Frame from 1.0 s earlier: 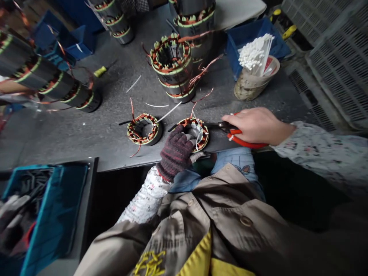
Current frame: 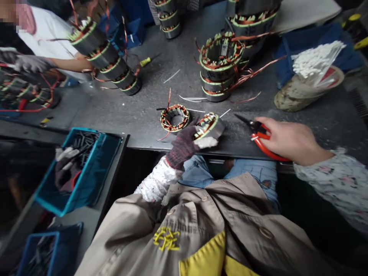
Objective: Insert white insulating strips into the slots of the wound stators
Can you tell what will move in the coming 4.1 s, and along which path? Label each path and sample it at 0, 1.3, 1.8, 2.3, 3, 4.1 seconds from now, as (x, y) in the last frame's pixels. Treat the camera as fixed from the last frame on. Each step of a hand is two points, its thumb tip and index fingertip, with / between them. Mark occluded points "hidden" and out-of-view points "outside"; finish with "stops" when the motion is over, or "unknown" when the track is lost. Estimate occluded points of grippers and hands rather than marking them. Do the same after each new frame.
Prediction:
red-handled scissors: (260, 135) (268, 125) stops
copper-wound stator: (207, 129) (159, 98) stops
copper-wound stator: (221, 55) hidden (213, 131) (214, 130) (218, 129) (218, 128)
white plastic strip: hidden hidden hidden (350, 75) (237, 153) (223, 141)
right hand: (255, 136)/(257, 121) (256, 132)/(252, 126) (299, 102)/(307, 92) (342, 78)/(338, 81) (249, 166)/(245, 174) (226, 144)/(233, 151)

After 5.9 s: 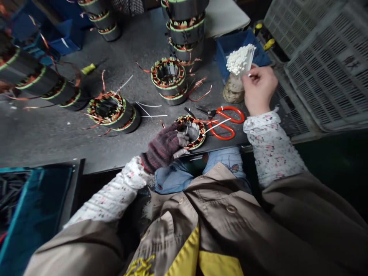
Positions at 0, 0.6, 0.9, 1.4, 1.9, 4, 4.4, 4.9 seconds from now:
copper-wound stator: (190, 133) (180, 130) (180, 130) (181, 130) (180, 130) (188, 130) (191, 130) (183, 130)
white plastic strip: (217, 125) (204, 100) (203, 100) (203, 101) (205, 101) (211, 95) (209, 97) (183, 92)
white plastic strip: (249, 67) (206, 146) (199, 142) (196, 141) (197, 140) (211, 115) (216, 123) (207, 105)
white plastic strip: hidden hidden hidden hidden hidden hidden (250, 63) (207, 139)
left hand: (187, 151)/(189, 148) (195, 143)/(191, 136) (196, 143)/(187, 121) (192, 139)/(196, 135) (193, 139)/(195, 135) (183, 140)/(182, 140) (190, 148)/(186, 146) (196, 146)/(189, 143)
right hand: (230, 89)/(226, 88) (218, 163)/(217, 170) (206, 152)/(204, 158) (200, 143)/(200, 149) (201, 142)/(205, 148) (201, 146)/(193, 143) (247, 68)/(251, 75) (218, 160)/(215, 163)

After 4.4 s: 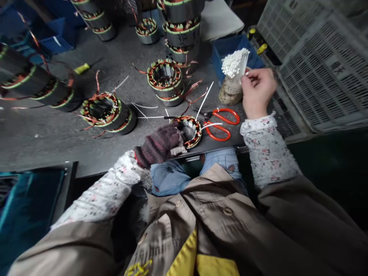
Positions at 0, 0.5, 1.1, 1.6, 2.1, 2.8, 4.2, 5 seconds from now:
red-handled scissors: (218, 121) (218, 121) (218, 121) (218, 121) (218, 121) (218, 121) (224, 141) (215, 143)
copper-wound stator: (187, 132) (178, 132) (178, 133) (176, 133) (176, 134) (182, 136) stops
white plastic strip: (205, 100) (179, 94) (180, 94) (180, 94) (179, 94) (196, 97) (208, 125) (182, 112)
white plastic strip: (212, 125) (203, 108) (204, 107) (205, 107) (204, 107) (222, 116) (214, 126) hidden
white plastic strip: (244, 67) (203, 142) (192, 146) (191, 146) (189, 149) (185, 143) (190, 152) (194, 151)
left hand: (186, 151)/(183, 148) (193, 148)/(185, 145) (192, 150)/(187, 130) (188, 144)/(191, 140) (189, 147)/(192, 140) (198, 155)/(189, 152) (191, 158)/(189, 146) (193, 159)/(190, 142)
right hand: (240, 72)/(245, 79) (214, 162)/(211, 165) (201, 149)/(198, 157) (194, 146)/(195, 153) (192, 150)/(201, 160) (195, 128)/(195, 141) (218, 140)/(211, 130) (212, 144)/(207, 136)

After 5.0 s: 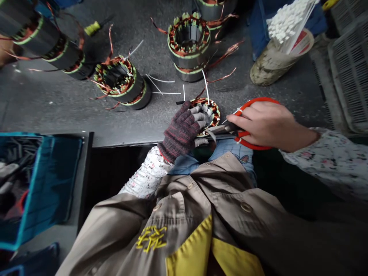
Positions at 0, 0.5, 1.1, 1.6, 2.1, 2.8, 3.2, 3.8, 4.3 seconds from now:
red-handled scissors: (241, 127) (246, 112) (245, 103) (246, 101) (253, 101) stops
copper-wound stator: (203, 117) (198, 116) (97, 59) stops
copper-wound stator: (189, 40) (189, 40) (189, 40) (190, 43) (191, 95) (197, 114) stops
white plastic strip: hidden hidden hidden hidden hidden (305, 34) (253, 99) (220, 138) (212, 128)
left hand: (210, 142)/(208, 125) (208, 139)/(198, 127) (128, 81)/(104, 78) (207, 59)/(194, 52) (203, 110)/(200, 98) (216, 163)/(218, 158) (212, 125)/(204, 118) (212, 133)/(205, 108) (206, 124)/(209, 121)
right hand: (234, 129)/(228, 120) (239, 115)/(240, 97) (242, 108)/(241, 104) (242, 107)/(241, 105) (249, 102)/(246, 100) (305, 28)/(307, 39) (241, 148)/(236, 148) (232, 149)/(230, 157) (219, 127)/(213, 134)

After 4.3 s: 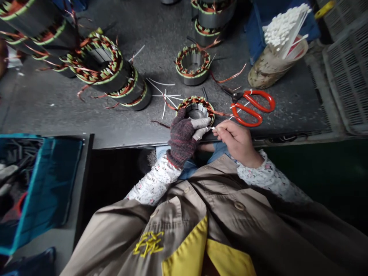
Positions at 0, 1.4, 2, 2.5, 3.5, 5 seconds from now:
copper-wound stator: (195, 114) (196, 113) (204, 114) (207, 114) (200, 111) (200, 111)
white plastic strip: (212, 129) (213, 128) (229, 90) (234, 99) (221, 78) (225, 80)
left hand: (205, 125)/(209, 122) (208, 129)/(204, 106) (201, 136)/(209, 119) (201, 129)/(209, 125) (214, 130)/(211, 109) (211, 127)/(209, 125)
right hand: (218, 128)/(213, 135) (232, 131)/(227, 145) (202, 133)/(208, 128) (250, 99)/(246, 104) (231, 141)/(229, 147) unknown

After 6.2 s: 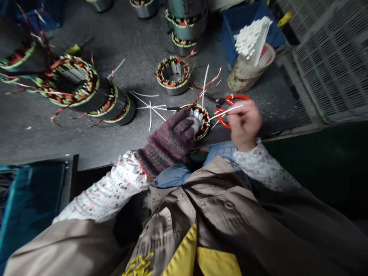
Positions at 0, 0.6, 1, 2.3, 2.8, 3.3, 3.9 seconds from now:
copper-wound stator: (193, 122) (186, 123) (185, 121) stops
white plastic strip: (205, 84) (184, 82) (183, 83) stops
white plastic strip: (226, 112) (215, 96) (215, 95) stops
white plastic strip: hidden (259, 49) (261, 46) (207, 144) (208, 143) (199, 132) (201, 135)
left hand: (193, 134)/(200, 130) (196, 139)/(194, 135) (197, 139)/(194, 134) (201, 139)/(194, 116) (200, 138)/(194, 117) (194, 137)/(187, 114) (196, 136)/(200, 128)
right hand: (231, 111)/(229, 115) (247, 58)/(252, 55) (253, 52)/(253, 55) (220, 143)/(218, 156) (217, 140)/(220, 156) (201, 132)/(201, 139) (200, 134)/(206, 141)

